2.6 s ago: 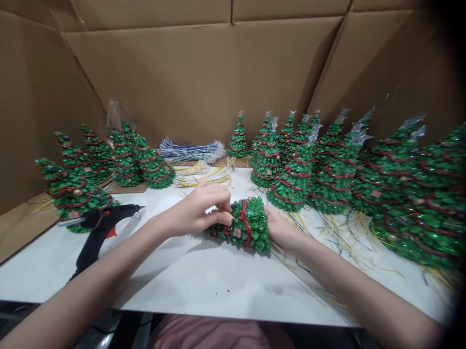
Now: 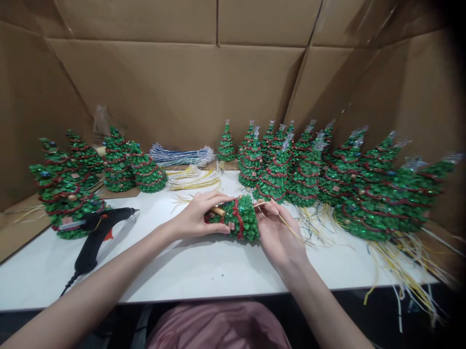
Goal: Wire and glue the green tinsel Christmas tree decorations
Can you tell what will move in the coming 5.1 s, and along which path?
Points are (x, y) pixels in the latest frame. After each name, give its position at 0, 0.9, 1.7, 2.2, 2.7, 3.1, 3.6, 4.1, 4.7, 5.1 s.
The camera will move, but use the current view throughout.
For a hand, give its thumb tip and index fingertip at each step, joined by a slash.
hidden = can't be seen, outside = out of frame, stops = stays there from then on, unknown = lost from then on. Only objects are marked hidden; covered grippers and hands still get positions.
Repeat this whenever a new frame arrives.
yellow and white wire leads: (277, 213) (272, 221) (269, 214) (270, 219) (270, 219) (267, 220) (267, 221) (267, 220) (270, 224) (271, 226)
left hand: (230, 232)/(236, 200) (228, 214)/(233, 204) (236, 212)/(241, 200) (231, 217)/(241, 202) (230, 219)/(240, 201) (229, 221)/(240, 201) (228, 223)/(239, 201) (228, 220)/(239, 201) (230, 225)/(241, 202) (230, 225)/(243, 202)
right hand: (272, 199)/(279, 210) (265, 201)/(271, 214) (267, 195)/(269, 213) (267, 198)/(271, 217) (266, 198)/(267, 213) (271, 198)/(269, 215) (269, 196)/(268, 216) (271, 198)/(272, 217) (277, 200)/(277, 224) (277, 201)/(278, 225)

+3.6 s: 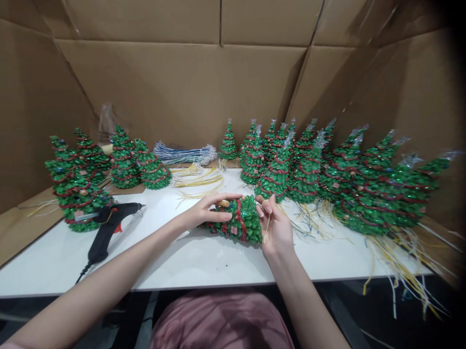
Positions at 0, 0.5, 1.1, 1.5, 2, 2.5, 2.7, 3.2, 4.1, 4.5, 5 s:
right hand: (271, 191)/(270, 210) (273, 193)/(274, 211) (279, 195)/(279, 218) (278, 197)/(280, 219) (265, 194)/(266, 218) (260, 192)/(263, 214) (259, 194)/(263, 215) (256, 195)/(259, 213) (257, 191)/(263, 211) (261, 186)/(267, 209) (255, 188)/(258, 206)

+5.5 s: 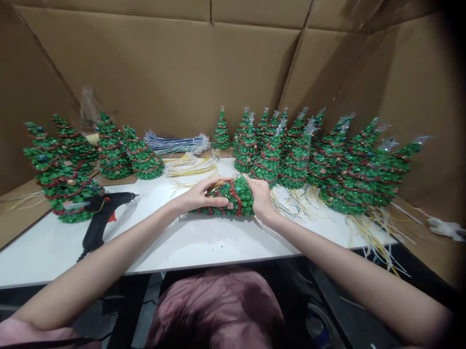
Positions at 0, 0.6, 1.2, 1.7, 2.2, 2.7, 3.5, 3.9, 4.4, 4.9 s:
wooden-handled awl: (219, 183) (218, 182) hidden hidden (218, 189) hidden hidden (210, 190) (215, 190) (179, 164)
left hand: (228, 202)/(235, 180) (225, 185)/(234, 178) (221, 181)/(229, 176) (219, 180)/(221, 176) (212, 183)/(216, 190) (229, 187)/(222, 191) (220, 185)/(220, 192) (215, 181)/(215, 188) (222, 201)/(217, 193) (196, 149)/(210, 170)
right hand: (244, 174)/(250, 190) (243, 172)/(246, 188) (238, 170)/(237, 184) (238, 171)/(236, 184) (238, 171)/(239, 185) (238, 171)/(235, 182) stops

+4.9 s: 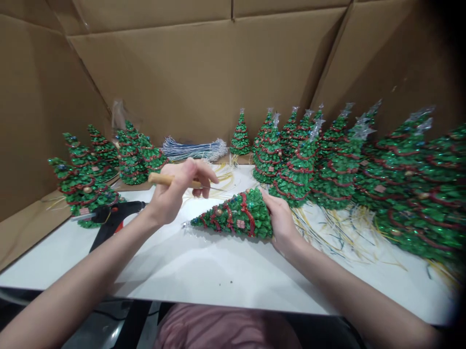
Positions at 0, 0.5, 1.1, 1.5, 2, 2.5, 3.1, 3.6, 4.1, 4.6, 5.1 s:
wooden-handled awl: (178, 181) (190, 216) (194, 236) (192, 229) (190, 218) (189, 215) (191, 212) (191, 212) (189, 212) (180, 217) (189, 217)
left hand: (199, 164)/(218, 187) (216, 213)/(217, 217) (217, 224)/(221, 230) (218, 221)/(218, 228) (216, 218)/(212, 224) (217, 216)/(207, 217) (219, 213)/(207, 214) (219, 215)/(209, 214) (219, 214)/(209, 213) (219, 214)/(220, 214) (221, 215)/(218, 221)
right hand: (259, 188)/(251, 203) (260, 195)/(250, 209) (260, 198)/(250, 208) (261, 198)/(250, 210) (260, 198)/(250, 213) (260, 199)/(257, 220) (261, 200)/(261, 223) (260, 199)/(259, 221) (258, 197)/(256, 219) (257, 196)/(251, 216) (257, 196)/(251, 216)

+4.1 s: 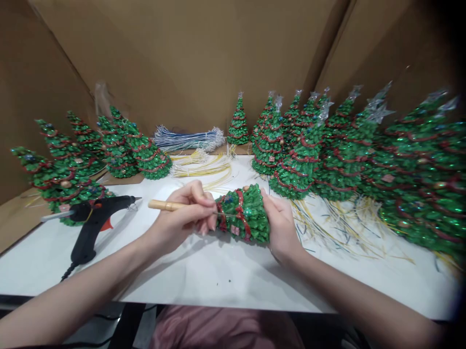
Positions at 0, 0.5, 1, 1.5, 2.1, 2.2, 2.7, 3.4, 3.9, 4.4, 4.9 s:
wooden-handled awl: (181, 207) (170, 214) (181, 212) (183, 199) (190, 188) (190, 189) (192, 187) (191, 190) (191, 190) (191, 190) (181, 200)
left hand: (216, 208)/(204, 208) (215, 208)/(217, 209) (217, 210)/(214, 217) (220, 207)/(213, 210) (226, 205)/(216, 206) (226, 205)/(217, 205) (227, 206)/(219, 205) (223, 208)/(212, 204) (222, 210)/(211, 205) (222, 213)/(209, 208) (221, 210)/(212, 214)

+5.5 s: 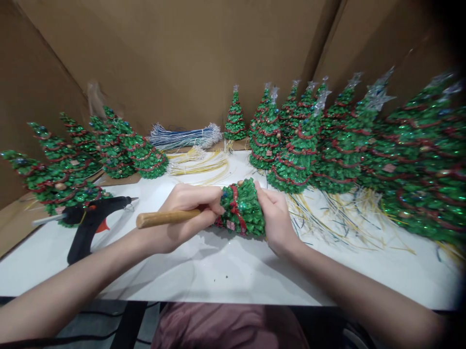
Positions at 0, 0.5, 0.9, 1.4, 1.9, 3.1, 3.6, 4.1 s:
wooden-handled awl: (178, 216) (176, 198) (172, 198) (174, 201) (183, 201) (190, 182) (189, 181) (183, 192)
left hand: (214, 211)/(209, 222) (216, 205)/(206, 207) (214, 204)/(204, 208) (216, 206)/(208, 213) (217, 206)/(213, 216) (221, 205)/(217, 206) (222, 205)/(214, 204) (218, 210)/(207, 207)

